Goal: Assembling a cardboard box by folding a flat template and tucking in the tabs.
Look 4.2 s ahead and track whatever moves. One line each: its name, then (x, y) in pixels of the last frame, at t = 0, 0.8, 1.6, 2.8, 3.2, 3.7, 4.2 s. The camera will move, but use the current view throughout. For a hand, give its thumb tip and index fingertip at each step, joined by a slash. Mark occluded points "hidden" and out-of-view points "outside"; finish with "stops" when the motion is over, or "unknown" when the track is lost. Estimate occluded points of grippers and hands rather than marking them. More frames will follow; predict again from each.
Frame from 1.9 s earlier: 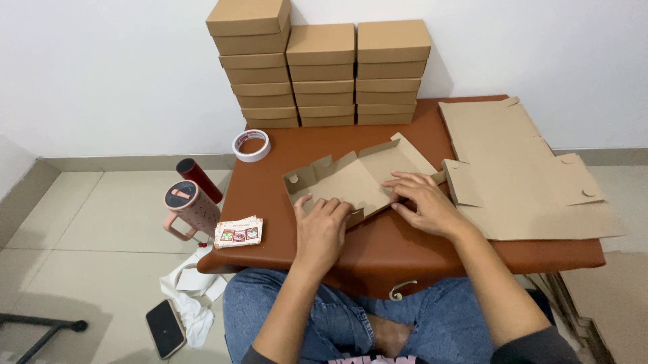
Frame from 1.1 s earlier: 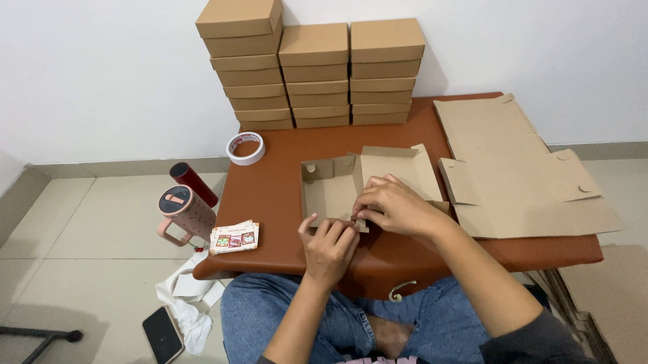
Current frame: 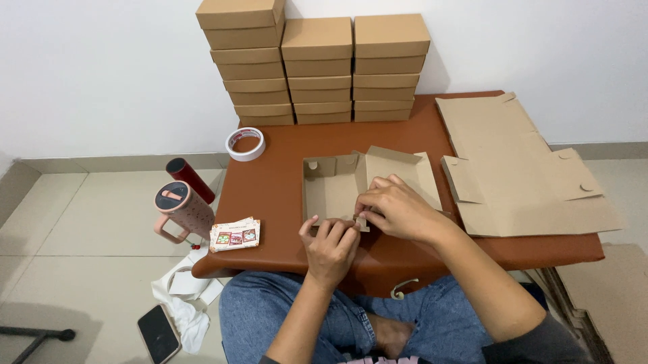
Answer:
brown cardboard box with hinged lid: (366, 188) (365, 189) (363, 188) (356, 187) (358, 185) (356, 185) (367, 202)
left hand: (357, 226)/(355, 235) (356, 224)/(355, 234) (356, 225)/(354, 236) (355, 224)/(355, 229) (356, 221)/(353, 214) (353, 215)/(350, 210) (322, 250)/(332, 237)
right hand: (362, 215)/(363, 217) (363, 215)/(362, 216) (363, 217)/(364, 218) (364, 216)/(354, 217) (363, 206)/(354, 215) (358, 208)/(357, 210) (420, 196)/(398, 187)

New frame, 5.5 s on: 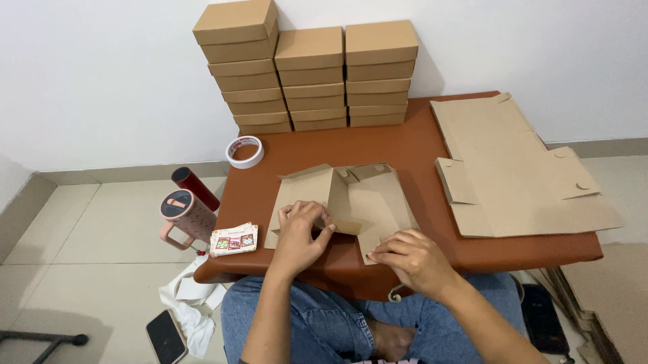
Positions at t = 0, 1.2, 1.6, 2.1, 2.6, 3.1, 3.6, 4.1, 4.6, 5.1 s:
brown cardboard box with hinged lid: (344, 208) (355, 200) stops
left hand: (333, 228)/(329, 228) (358, 228)/(353, 228) (361, 227)/(358, 225) (360, 224)/(356, 226) (357, 223)/(354, 224) (357, 224)/(354, 224) (362, 223)/(359, 225) (359, 238)/(360, 229) (356, 233)/(357, 230) (349, 225)/(339, 222)
right hand: (382, 255)/(377, 261) (367, 241)/(373, 251) (365, 240)/(369, 249) (367, 241)/(371, 248) (365, 239)/(373, 248) (364, 237)/(370, 245) (364, 235)/(370, 244) (371, 212)/(363, 215) (363, 221)/(354, 222) (359, 231)/(355, 233)

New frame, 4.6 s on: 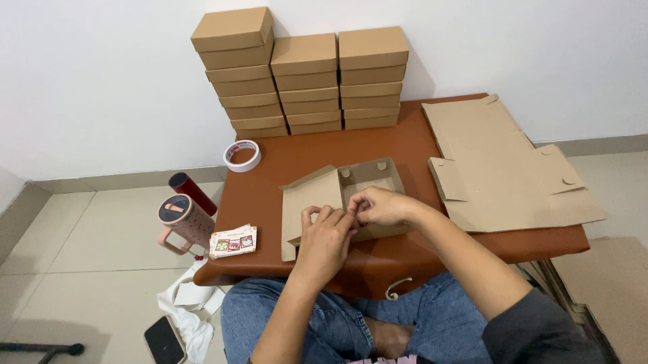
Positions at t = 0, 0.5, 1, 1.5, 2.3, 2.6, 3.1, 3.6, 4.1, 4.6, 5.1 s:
brown cardboard box with hinged lid: (343, 202) (346, 200) (353, 199) (364, 196) (363, 199) (364, 198) (363, 199) (362, 194) (363, 193) (366, 194) (353, 203)
left hand: (352, 233)/(353, 230) (344, 225)/(335, 222) (306, 248)/(305, 219) (324, 259)/(323, 255) (325, 243)/(326, 241) (322, 241)/(323, 240) (326, 240)/(331, 239) (332, 252)/(327, 239) (341, 255)/(335, 245) (336, 246)/(328, 242) (301, 254)/(312, 236)
right hand: (359, 221)/(350, 222) (354, 230)/(350, 233) (403, 222)/(396, 219) (340, 245)/(324, 232) (332, 254)/(335, 257) (332, 251)/(335, 254) (330, 246)/(335, 251) (336, 233)/(330, 231) (341, 236)/(332, 236) (345, 235)/(345, 238) (377, 246)/(370, 260)

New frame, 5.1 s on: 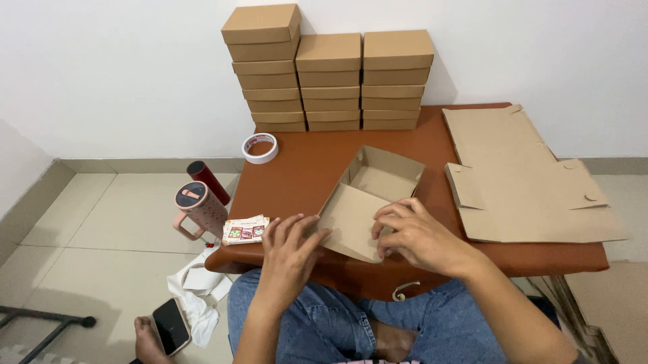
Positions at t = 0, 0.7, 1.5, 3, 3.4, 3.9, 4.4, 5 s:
brown cardboard box with hinged lid: (370, 202) (375, 184) (376, 186) (380, 188) (380, 189) (368, 189) stops
left hand: (314, 248)/(327, 231) (405, 230)/(408, 219) (397, 226)/(397, 230) (405, 235)/(400, 237) (412, 236)/(405, 229) (408, 227)/(400, 219) (341, 242)/(340, 219) (391, 239)/(391, 231)
right hand: (390, 246)/(382, 260) (411, 236)/(416, 231) (419, 222)/(421, 221) (417, 234)/(411, 232) (424, 226)/(405, 218) (414, 231)/(411, 227) (457, 202)/(436, 196) (395, 248)/(391, 226)

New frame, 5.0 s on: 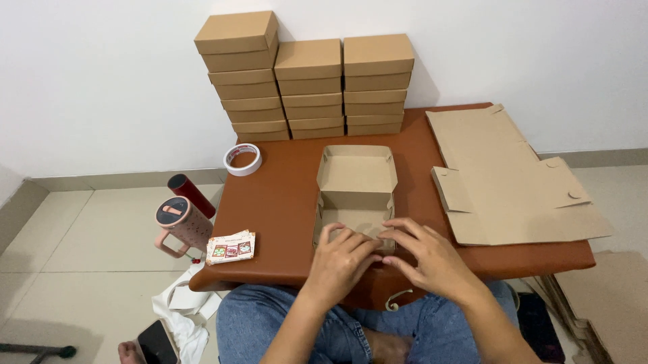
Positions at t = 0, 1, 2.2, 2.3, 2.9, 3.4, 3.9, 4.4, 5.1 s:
small printed picture card: (231, 250) (230, 249) (225, 229) (237, 212) (318, 231) (361, 225) (359, 226) (356, 217) (356, 217)
left hand: (380, 251)/(379, 243) (231, 266)/(225, 235) (220, 241)/(199, 199) (218, 235)/(192, 202) (295, 225)/(302, 223) (339, 221)/(347, 214) (340, 213)/(346, 211) (318, 174)/(308, 180) (314, 204)/(312, 189)
right hand: (385, 260)/(379, 237) (246, 269)/(247, 231) (246, 230)/(251, 226) (251, 219)/(258, 217) (344, 229)/(344, 211) (380, 222)/(372, 218) (377, 219)/(377, 220) (384, 164)/(394, 165) (400, 186)/(401, 183)

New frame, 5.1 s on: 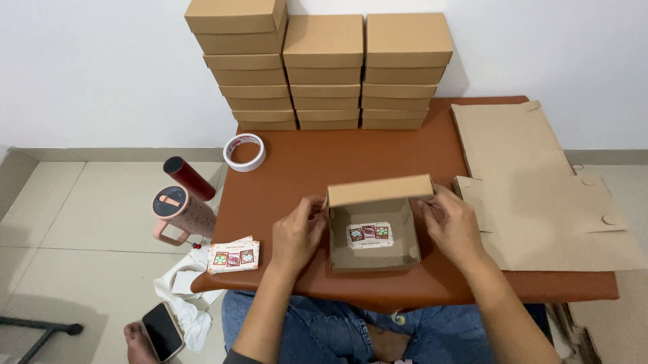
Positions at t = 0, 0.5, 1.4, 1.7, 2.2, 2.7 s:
brown cardboard box with hinged lid: (376, 223) (374, 236) (372, 240) (372, 241) (373, 238) (360, 140)
left hand: (322, 216)/(321, 201) (320, 233)/(334, 211) (330, 272)/(337, 253) (333, 275)/(336, 255) (343, 277)/(333, 254) (322, 174)/(307, 143)
right hand: (418, 202)/(420, 200) (415, 221)/(405, 210) (414, 272)/(404, 239) (415, 271)/(402, 242) (410, 273)/(422, 240) (401, 178)/(415, 139)

